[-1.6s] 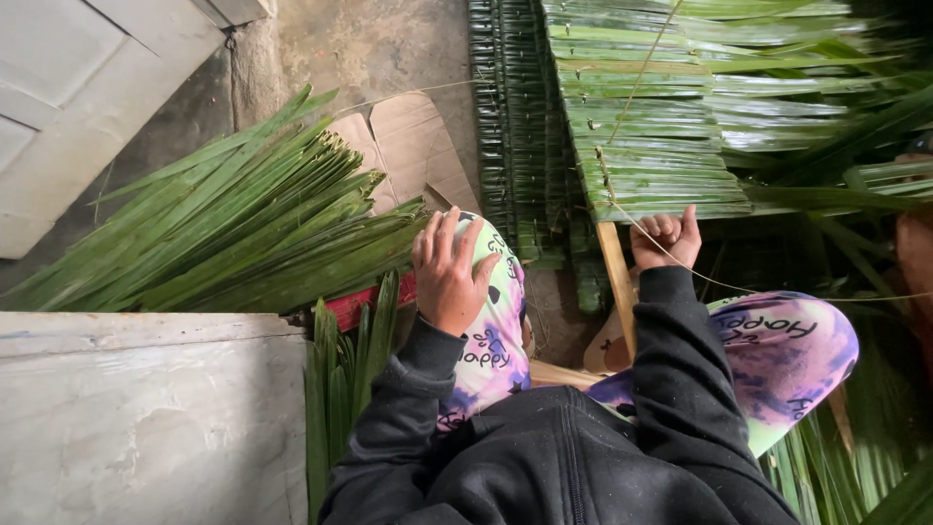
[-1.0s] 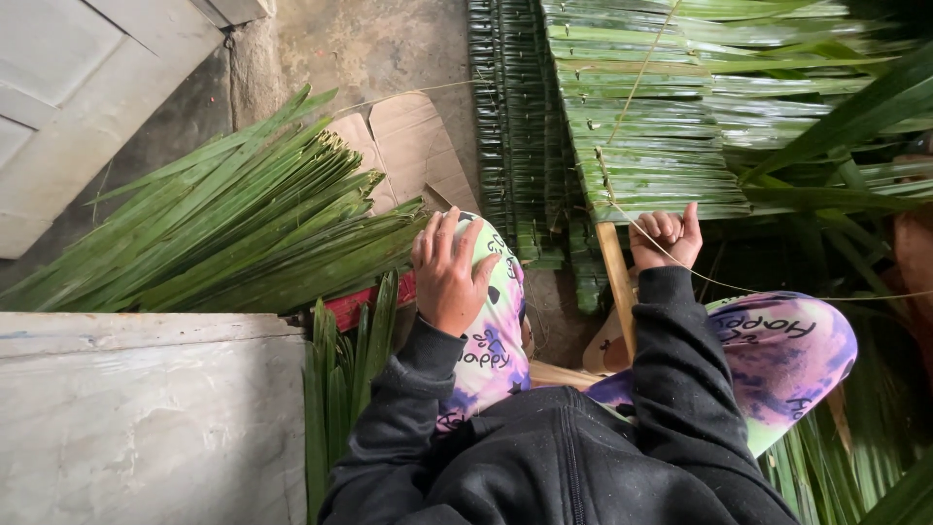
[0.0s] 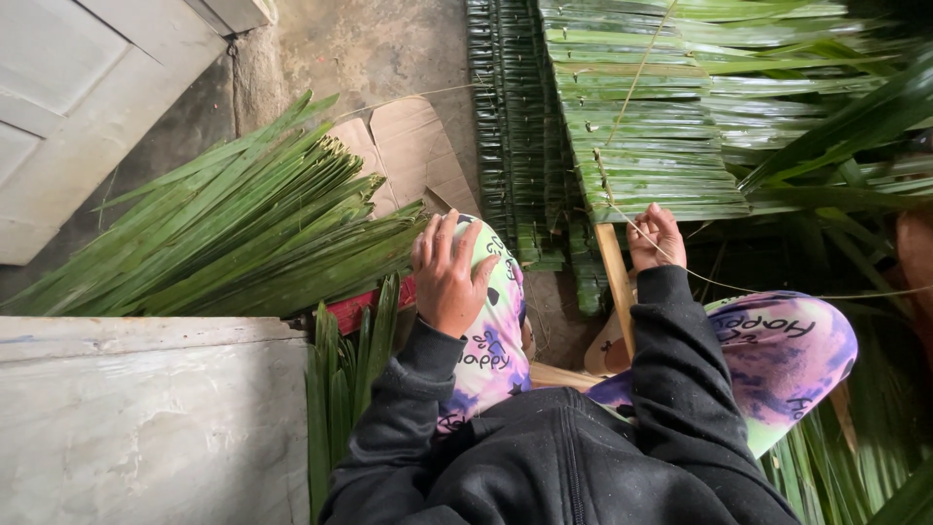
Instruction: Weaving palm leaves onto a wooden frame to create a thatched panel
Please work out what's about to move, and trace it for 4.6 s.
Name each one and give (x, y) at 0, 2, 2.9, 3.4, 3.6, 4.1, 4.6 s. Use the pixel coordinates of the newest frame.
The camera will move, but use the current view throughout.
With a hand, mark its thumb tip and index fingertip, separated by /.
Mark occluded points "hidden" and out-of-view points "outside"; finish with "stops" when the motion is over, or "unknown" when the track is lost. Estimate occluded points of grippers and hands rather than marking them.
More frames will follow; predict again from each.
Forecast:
long green palm leaves (small bunch): hidden (349, 286) (349, 286) (354, 286) (355, 269) (392, 227) (388, 366)
left hand: (501, 256)/(478, 223) (385, 292)/(386, 285) (404, 278)/(392, 259) (395, 275)/(392, 269) (387, 256)/(386, 255) (387, 245)/(379, 246) (386, 356)/(379, 354)
right hand: (651, 205)/(661, 214) (737, 297)/(728, 293) (773, 315)/(756, 311) (778, 316)/(761, 312) (766, 311)/(761, 311) (507, 286)/(499, 251) (410, 327)/(411, 316)

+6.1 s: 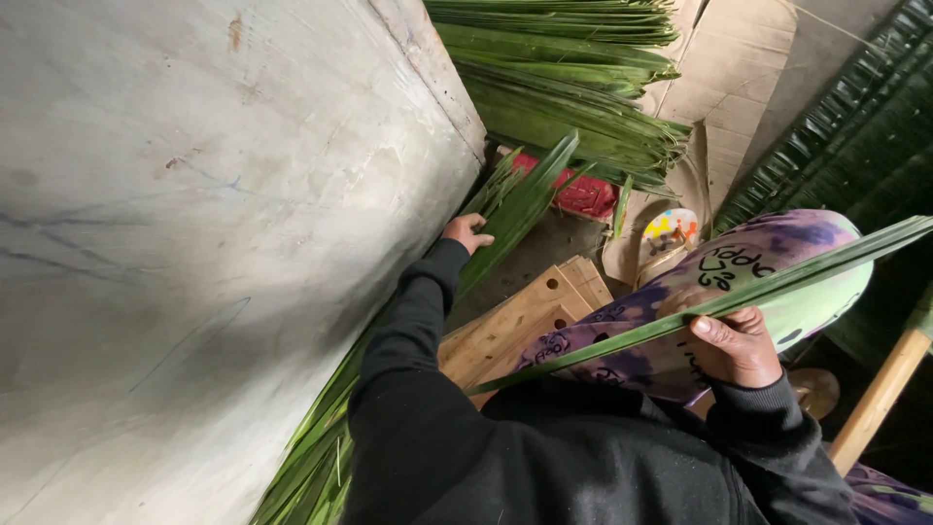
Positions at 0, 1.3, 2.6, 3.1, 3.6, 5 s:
long green palm leaves (small bunch): (685, 316) (635, 252) (685, 263) (910, 442) (838, 384) (894, 340)
broad dark green palm leaf: (493, 236) (475, 262) (475, 262) (475, 262) (475, 262) hidden
left hand: (494, 238)/(486, 215) (582, 260)/(576, 244) (601, 290)/(590, 254) (732, 305)/(741, 304) (904, 408)/(871, 396) (842, 313)/(852, 297)
right hand: (695, 324)/(691, 309) (663, 246)/(663, 267) (700, 239)/(716, 232) (845, 425)/(870, 418) (851, 447)/(893, 425) (923, 360)/(916, 368)

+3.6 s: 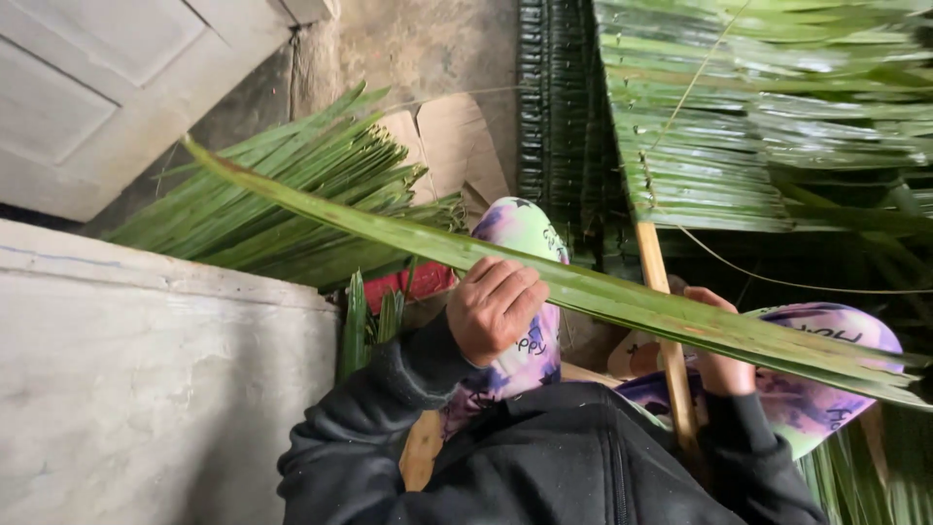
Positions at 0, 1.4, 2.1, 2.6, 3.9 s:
long green palm leaves (small bunch): (576, 289) (645, 232) (619, 234) (620, 229) (611, 224)
left hand: (548, 282)/(542, 287) (623, 234)/(621, 220) (623, 221)/(618, 211) (617, 218)/(612, 207) (623, 212)/(620, 202)
right hand: (684, 317)/(691, 283) (675, 229)/(681, 236) (663, 229)/(671, 240) (661, 221)/(670, 228) (659, 222)/(667, 228)

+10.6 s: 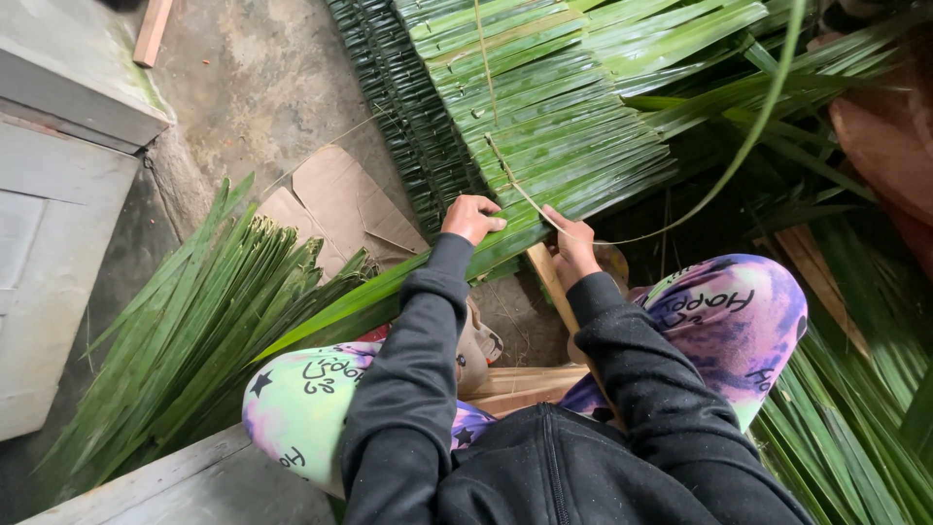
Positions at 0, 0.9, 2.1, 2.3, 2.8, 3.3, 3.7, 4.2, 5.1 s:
long green palm leaves (small bunch): (504, 241) (502, 240) (504, 240) (504, 240) (504, 241) (503, 241) (517, 235) (558, 214) (577, 208)
left hand: (503, 222)/(499, 211) (502, 223)/(499, 213) (502, 224)/(498, 213) (502, 224)/(498, 212) (502, 223)/(497, 213) (502, 225)/(497, 213) (503, 226)/(480, 219) (515, 221)/(492, 230) (534, 202)/(524, 204)

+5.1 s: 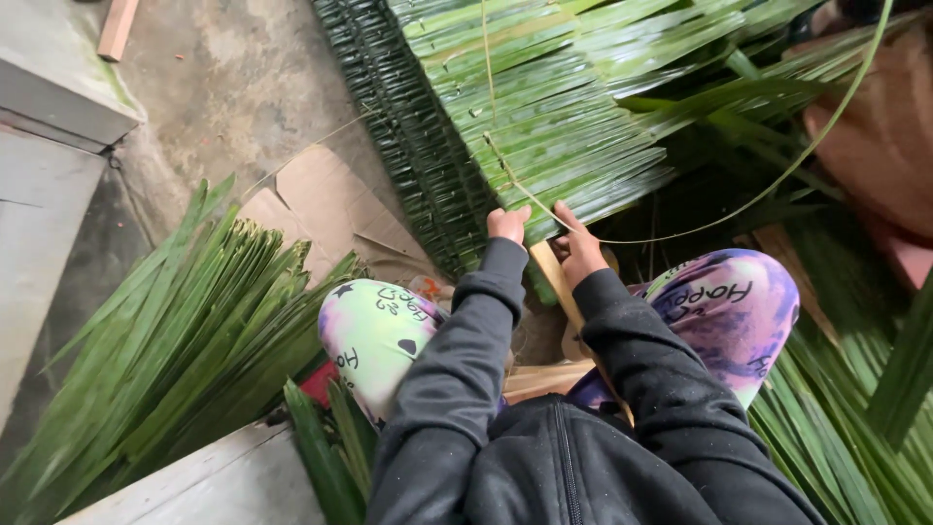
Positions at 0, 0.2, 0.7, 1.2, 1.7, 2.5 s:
long green palm leaves (small bunch): (576, 209) (596, 183) (590, 192) (600, 194) (584, 216) (570, 200)
left hand: (531, 202)/(519, 206) (532, 204)/(520, 206) (532, 203)/(522, 206) (529, 204)/(520, 209) (502, 209)/(511, 217) (497, 202)/(502, 218)
right hand: (546, 203)/(558, 223) (566, 191)/(590, 190) (589, 158)/(599, 179) (598, 169)/(612, 186) (595, 189)/(601, 215) (593, 178)/(587, 193)

